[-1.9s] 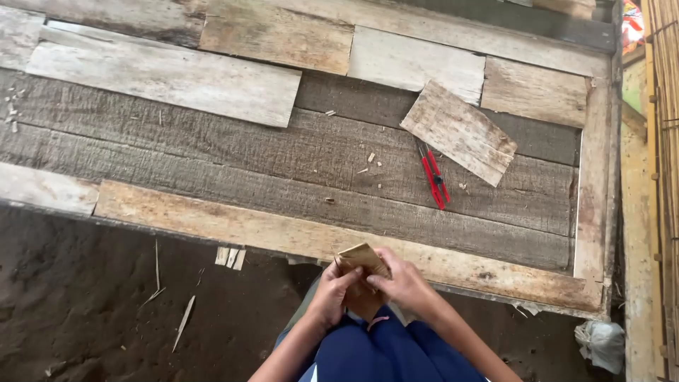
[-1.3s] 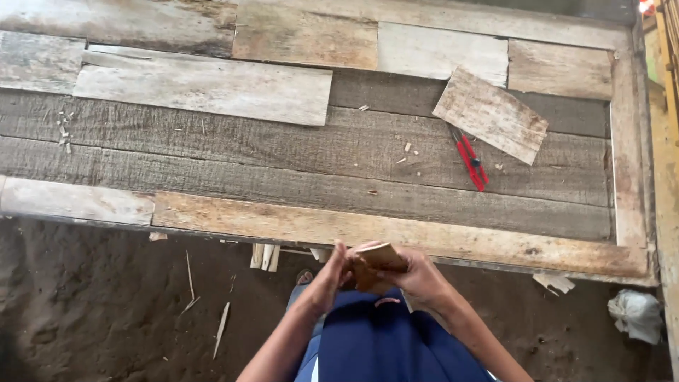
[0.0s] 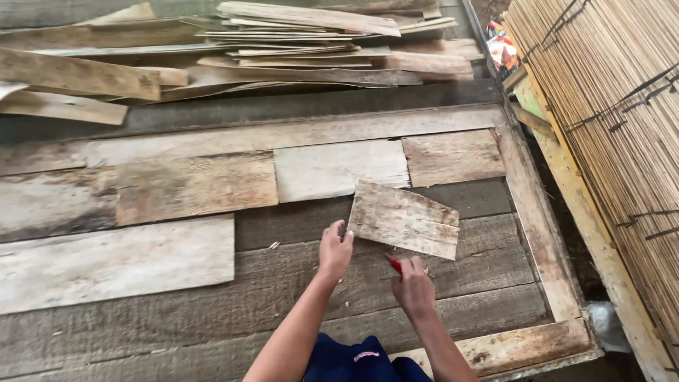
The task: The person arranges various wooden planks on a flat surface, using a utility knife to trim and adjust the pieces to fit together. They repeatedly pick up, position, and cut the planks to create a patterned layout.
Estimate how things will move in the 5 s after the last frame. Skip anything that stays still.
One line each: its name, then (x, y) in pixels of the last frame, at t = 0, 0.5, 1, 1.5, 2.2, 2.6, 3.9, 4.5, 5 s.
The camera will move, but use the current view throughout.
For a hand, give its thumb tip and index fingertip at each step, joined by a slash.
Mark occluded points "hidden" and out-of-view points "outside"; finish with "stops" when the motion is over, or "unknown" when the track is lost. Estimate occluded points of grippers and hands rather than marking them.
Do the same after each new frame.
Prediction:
red utility knife: (395, 264) (458, 247) (414, 252) (371, 244) (353, 230) (359, 221) (346, 236) (318, 239) (320, 263)
pale cracked veneer piece: (404, 219) (401, 227) (341, 255) (314, 240) (298, 236) (300, 239) (295, 236) stops
left hand: (350, 234)/(343, 224) (356, 232)/(352, 226) (260, 254)/(276, 245) (221, 247)/(222, 231) (235, 252)/(234, 235) (233, 251)/(233, 233) (288, 256)/(285, 232) (288, 262)/(279, 230) (294, 260)/(282, 229)
right hand: (398, 281)/(400, 266) (443, 246)/(452, 247) (419, 225)/(404, 235) (356, 237)/(369, 229) (335, 233)/(350, 225) (346, 234)/(358, 230) (337, 241)/(342, 233) (307, 248)/(314, 222) (323, 268)/(318, 249)

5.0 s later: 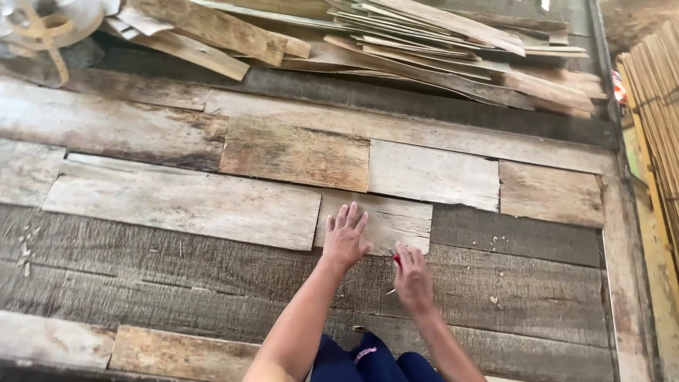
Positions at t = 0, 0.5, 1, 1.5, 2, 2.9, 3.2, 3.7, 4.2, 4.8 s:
red utility knife: (397, 259) (384, 258) (303, 299) (283, 302) (227, 306) outside outside outside hidden hidden
left hand: (371, 249)/(365, 217) (349, 269)/(348, 243) (249, 315)/(251, 290) (152, 334)/(156, 305) (91, 350)/(91, 323) outside outside outside outside outside
right hand: (398, 264)/(396, 245) (385, 267)/(384, 249) (293, 303)/(307, 281) (271, 313)/(287, 306) (213, 312)/(228, 298) outside outside outside outside outside

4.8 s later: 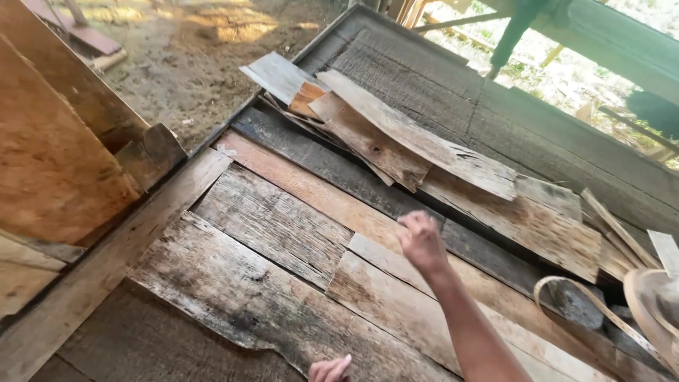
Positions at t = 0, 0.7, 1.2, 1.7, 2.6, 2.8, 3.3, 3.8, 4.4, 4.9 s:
brown veneer piece with knot hole: (379, 145) (379, 145) (378, 116) (405, 251) outside outside outside outside outside outside
brown rough-grained veneer piece: hidden (332, 108) (361, 104) (335, 229) outside outside outside outside outside outside
left hand: (345, 368)/(348, 356) (411, 288)/(403, 264) (407, 287)/(404, 265) (407, 321)/(402, 281) outside outside outside outside outside outside
right hand: (400, 232)/(399, 223) (380, 179)/(386, 154) (413, 140)/(411, 127) (456, 313)/(440, 289) outside outside outside outside outside outside

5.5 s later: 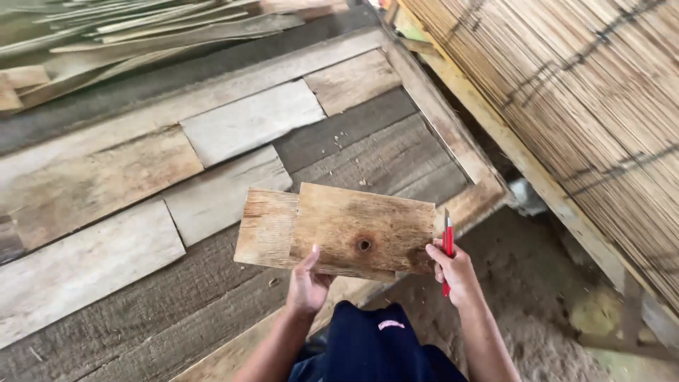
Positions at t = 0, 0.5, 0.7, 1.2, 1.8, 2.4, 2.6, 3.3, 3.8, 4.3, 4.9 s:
red utility knife: (448, 248) (429, 144) (407, 125) (394, 120) (385, 119) (384, 121) (386, 118) (375, 192) (405, 165) (444, 147) (292, 182)
brown veneer piece with knot hole: (364, 229) (362, 157) (349, 147) (341, 137) (337, 139) stops
brown rough-grained veneer piece: (292, 236) (311, 229) (315, 225) (312, 210) (312, 210) (312, 210) (312, 210) (318, 221) (333, 187) (386, 188) (378, 182)
left hand: (319, 249)/(327, 241) (327, 239)/(323, 243) (314, 225)/(314, 236) (304, 166)/(298, 153) (296, 160)/(291, 146) (296, 156)/(291, 143) (297, 155)/(292, 145) (259, 237)/(251, 243) (269, 200)/(261, 195) (298, 195)/(290, 191) (267, 218)/(266, 211)
right hand: (427, 248)/(432, 246) (413, 148)/(416, 144) (393, 132)/(396, 127) (384, 128)/(386, 126) (377, 134)/(382, 132) (378, 136)/(383, 130) (379, 126)/(383, 122) (374, 202)/(371, 203) (393, 174)/(397, 169) (435, 164)/(439, 156) (300, 191)/(292, 179)

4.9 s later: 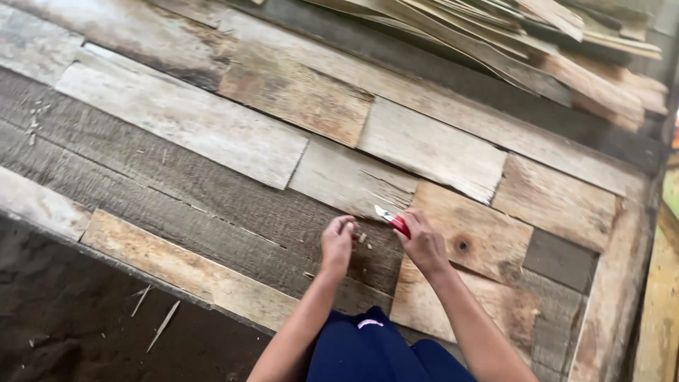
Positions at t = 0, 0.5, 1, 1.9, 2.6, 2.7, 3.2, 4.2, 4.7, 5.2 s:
red utility knife: (396, 222) (378, 219) (370, 219) (528, 246) (525, 241) (519, 244) (433, 219) (427, 198) (425, 196) (535, 288)
pale cracked veneer piece: (352, 180) (352, 180) (351, 180) (319, 252) stops
brown veneer piece with knot hole: (470, 232) (470, 232) (470, 232) (464, 233) (451, 228) (444, 222) (364, 196) (357, 187) stops
left hand: (349, 227)/(354, 221) (345, 216)/(346, 209) (347, 220)/(339, 211) (302, 257)/(278, 261) (399, 220)/(387, 202) (385, 208)/(375, 195) (296, 182)/(295, 165) (292, 185)/(301, 168) (283, 185)/(300, 167) (383, 254)/(387, 248)
right hand: (394, 235)/(399, 219) (382, 231)/(384, 212) (377, 230)/(381, 214) (499, 243)/(539, 255) (494, 244)/(508, 247) (495, 243)/(502, 243) (414, 217)/(424, 215) (412, 200)/(418, 202) (410, 203)/(415, 200) (525, 293)/(529, 288)

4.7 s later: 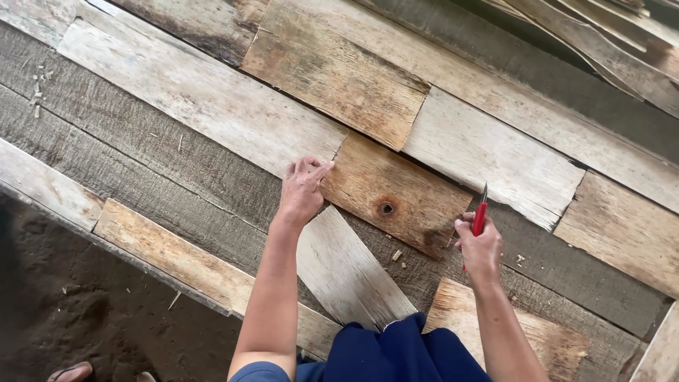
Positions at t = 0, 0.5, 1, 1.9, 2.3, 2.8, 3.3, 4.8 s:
red utility knife: (480, 218) (589, 329) (602, 366) (617, 300) (609, 298) (607, 300) (590, 299) (413, 308)
brown rough-grained veneer piece: (506, 333) (501, 339) (520, 332) (531, 266) (529, 265) stops
left hand: (313, 186)/(333, 167) (419, 275)/(424, 266) (456, 297)/(457, 270) (453, 229)/(469, 207) (459, 230)/(474, 207) (464, 234)/(480, 210) (435, 242)/(461, 222) (319, 244)/(308, 224)
right hand: (460, 224)/(465, 219) (576, 334)/(581, 327) (574, 363)/(584, 363) (584, 300)/(600, 298) (581, 297)/(599, 297) (577, 298)/(598, 296) (566, 288)/(589, 291) (404, 320)/(415, 305)

